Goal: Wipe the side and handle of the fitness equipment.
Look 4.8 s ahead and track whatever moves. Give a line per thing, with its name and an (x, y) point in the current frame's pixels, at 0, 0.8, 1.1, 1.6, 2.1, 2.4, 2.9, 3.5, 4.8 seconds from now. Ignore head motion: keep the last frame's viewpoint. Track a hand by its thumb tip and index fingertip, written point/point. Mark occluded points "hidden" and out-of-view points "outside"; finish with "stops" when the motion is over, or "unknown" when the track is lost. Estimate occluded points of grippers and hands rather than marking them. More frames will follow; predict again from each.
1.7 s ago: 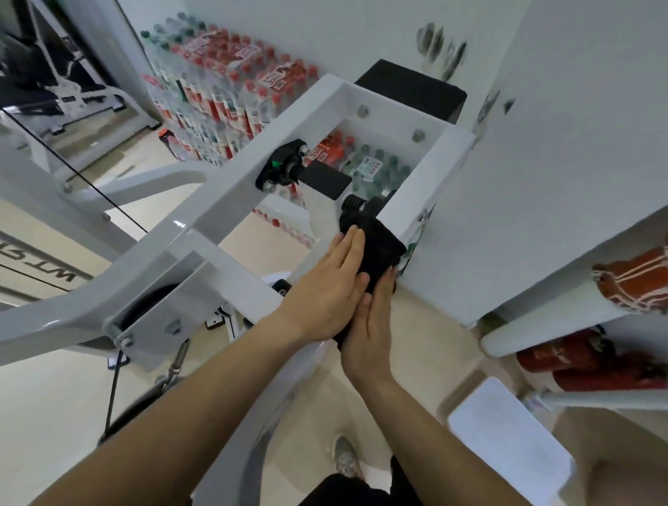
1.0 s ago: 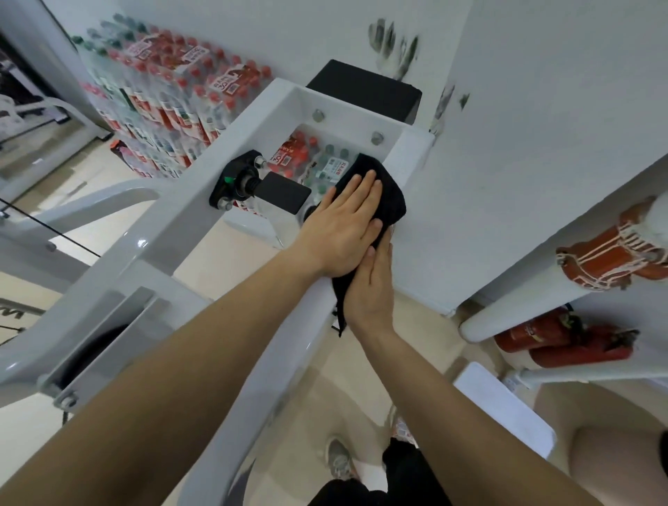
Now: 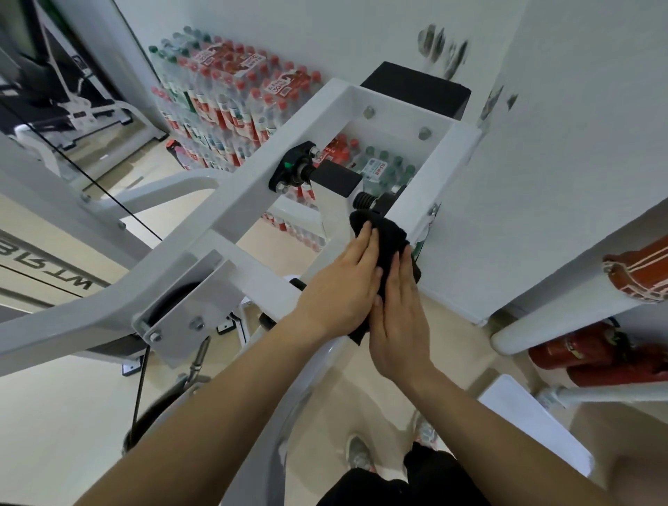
black cleaning cloth: (383, 254) (449, 158) (460, 140) (450, 159) (451, 150) (442, 161) (439, 168) (450, 148) (425, 156)
left hand: (380, 265)/(376, 225) (444, 164)/(443, 136) (452, 158)/(451, 129) (449, 155)/(435, 146) (448, 149)/(436, 163) (441, 155)/(428, 174) (434, 165)/(417, 180) (450, 142)/(436, 158) (410, 128)/(411, 128)
right hand: (378, 289)/(397, 253) (445, 181)/(462, 150) (459, 159)/(477, 128) (455, 164)/(452, 168) (458, 146)/(466, 152) (446, 159)/(455, 160) (443, 164)/(451, 170) (457, 147)/(457, 157) (437, 125)/(440, 112)

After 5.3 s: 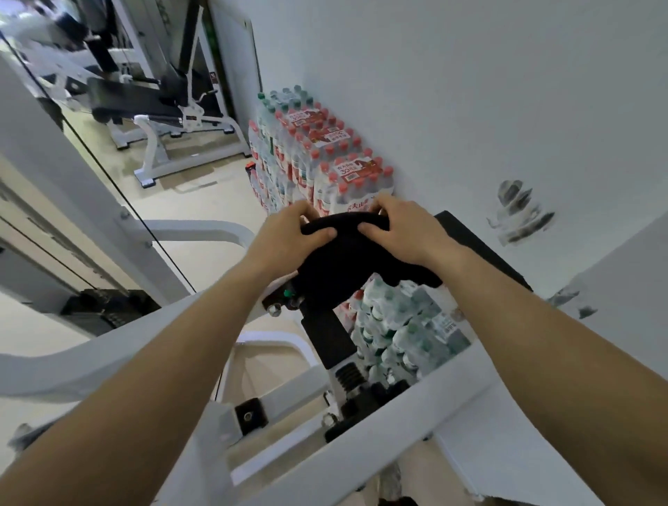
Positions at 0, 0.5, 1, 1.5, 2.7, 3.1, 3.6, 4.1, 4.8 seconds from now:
black cleaning cloth: (344, 254) (347, 256) (320, 271) (367, 241) (341, 251) (266, 283) (225, 308) (220, 308) (111, 365)
left hand: (333, 230)/(317, 224) (332, 219)/(327, 215) (310, 245)/(297, 255) (373, 245)/(354, 210) (343, 260)/(328, 229) (266, 293)/(250, 261) (228, 322)/(201, 289) (217, 322)/(196, 292) (100, 383)/(87, 350)
right hand: (359, 224)/(370, 217) (349, 225)/(343, 220) (315, 253)/(314, 243) (370, 242)/(356, 213) (351, 260)/(339, 226) (270, 284)/(254, 254) (235, 319)/(217, 285) (233, 320)/(224, 288) (88, 362)/(104, 338)

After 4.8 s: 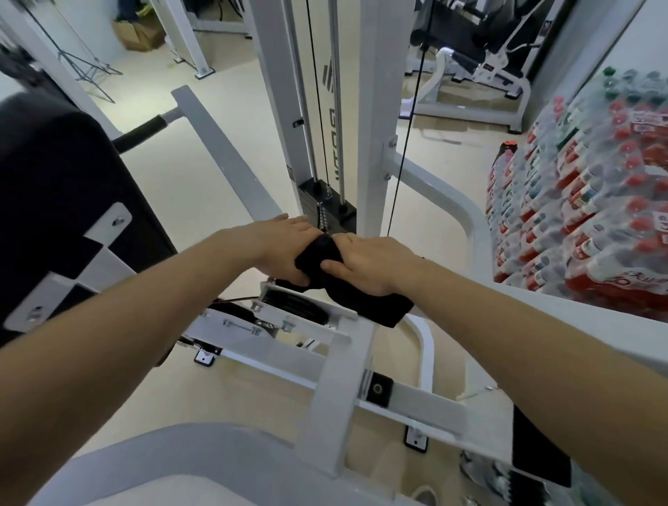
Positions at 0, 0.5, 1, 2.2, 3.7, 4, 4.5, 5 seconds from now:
black cleaning cloth: (329, 271) (383, 285) (358, 279) (510, 315) (447, 302) (415, 290) (436, 295) (576, 330)
left hand: (316, 279)/(321, 245) (385, 264)/(389, 249) (354, 256)/(353, 249) (507, 293)/(504, 262) (438, 314)/(430, 268) (403, 303)/(401, 263) (435, 315)/(425, 272) (579, 328)/(569, 307)
right hand: (322, 261)/(336, 247) (387, 276)/(398, 262) (358, 266)/(372, 257) (530, 301)/(515, 277) (453, 313)/(459, 275) (416, 306)/(432, 268) (437, 314)/(445, 270) (593, 318)/(576, 292)

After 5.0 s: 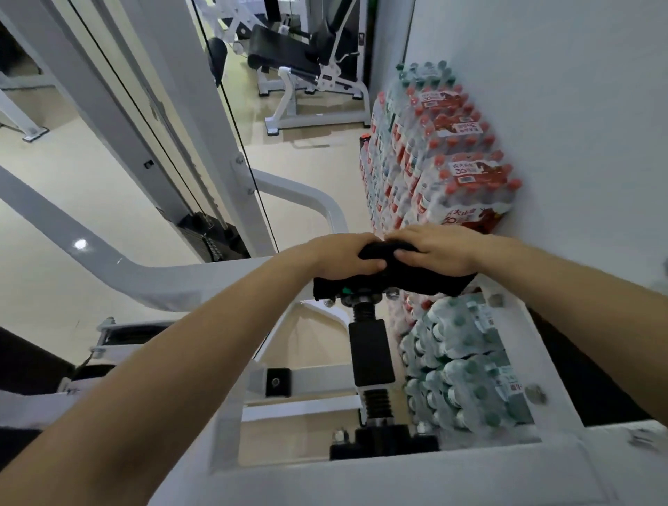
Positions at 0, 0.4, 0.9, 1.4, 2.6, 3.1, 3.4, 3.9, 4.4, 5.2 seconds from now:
black cleaning cloth: (388, 266) (443, 264) (451, 263) (409, 264) (332, 284) (293, 414) outside outside outside (274, 452)
left hand: (384, 264)/(382, 251) (437, 278)/(427, 244) (438, 276)/(424, 245) (409, 276)/(394, 249) (326, 290)/(327, 268) (278, 398)/(306, 358) (234, 503)/(237, 478) outside outside (252, 435)/(247, 431)
right hand: (391, 253)/(384, 238) (447, 277)/(441, 230) (467, 273)/(462, 234) (408, 285)/(417, 243) (346, 274)/(349, 261) (318, 360)/(289, 368) (273, 484)/(242, 475) outside outside (290, 432)/(286, 447)

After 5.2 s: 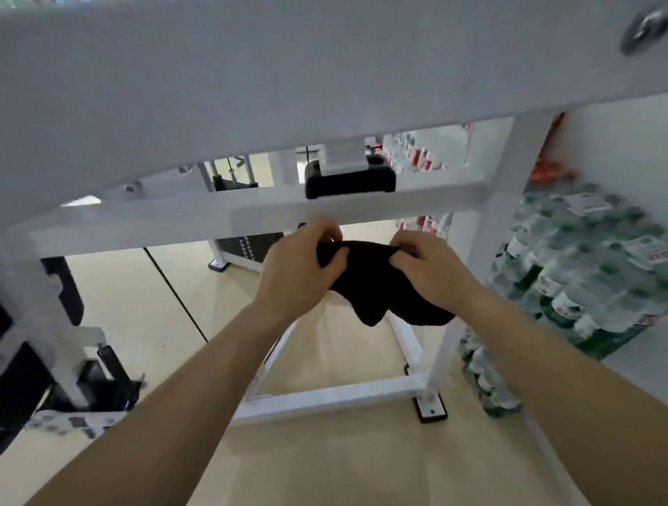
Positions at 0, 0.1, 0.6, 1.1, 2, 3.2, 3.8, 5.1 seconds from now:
black cleaning cloth: (374, 279) (377, 268) (433, 187) (422, 185) (431, 195) (257, 227) (172, 220) (103, 230)
left hand: (342, 248)/(336, 239) (349, 240)/(339, 238) (399, 185)/(406, 163) (419, 193)/(396, 185) (414, 193)/(415, 172) (237, 233)/(227, 213) (154, 226)/(139, 199) (87, 240)/(74, 211)
right hand: (393, 254)/(392, 265) (402, 237)/(403, 244) (457, 159)/(473, 140) (423, 215)/(431, 180) (443, 211)/(449, 173) (289, 257)/(267, 211) (195, 229)/(182, 194) (134, 244)/(112, 206)

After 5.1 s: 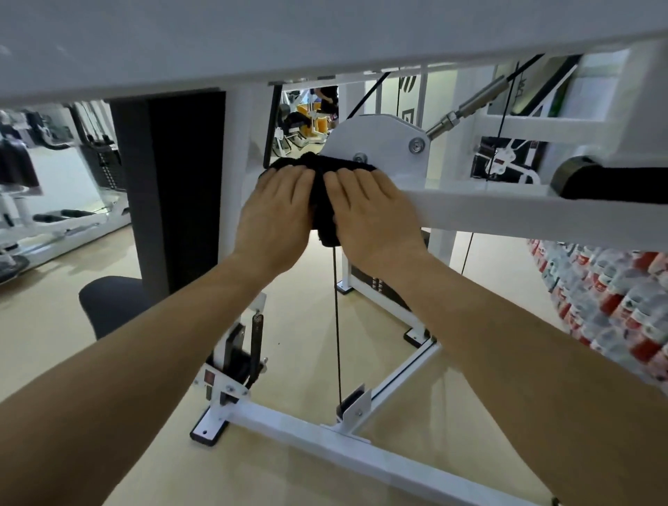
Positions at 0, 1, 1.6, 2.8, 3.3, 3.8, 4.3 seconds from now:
black cleaning cloth: (322, 194) (378, 171) (374, 182) (405, 180) (327, 167) (317, 193) (256, 224)
left hand: (306, 199)/(306, 173) (348, 149)/(348, 136) (364, 151)/(358, 149) (385, 158)/(375, 152) (311, 136)/(309, 131) (301, 169)/(295, 163) (242, 216)/(236, 206)
right hand: (342, 213)/(337, 173) (387, 136)/(379, 140) (369, 150)/(369, 155) (416, 152)/(411, 157) (334, 115)/(332, 118) (315, 178)/(317, 169) (256, 232)/(256, 186)

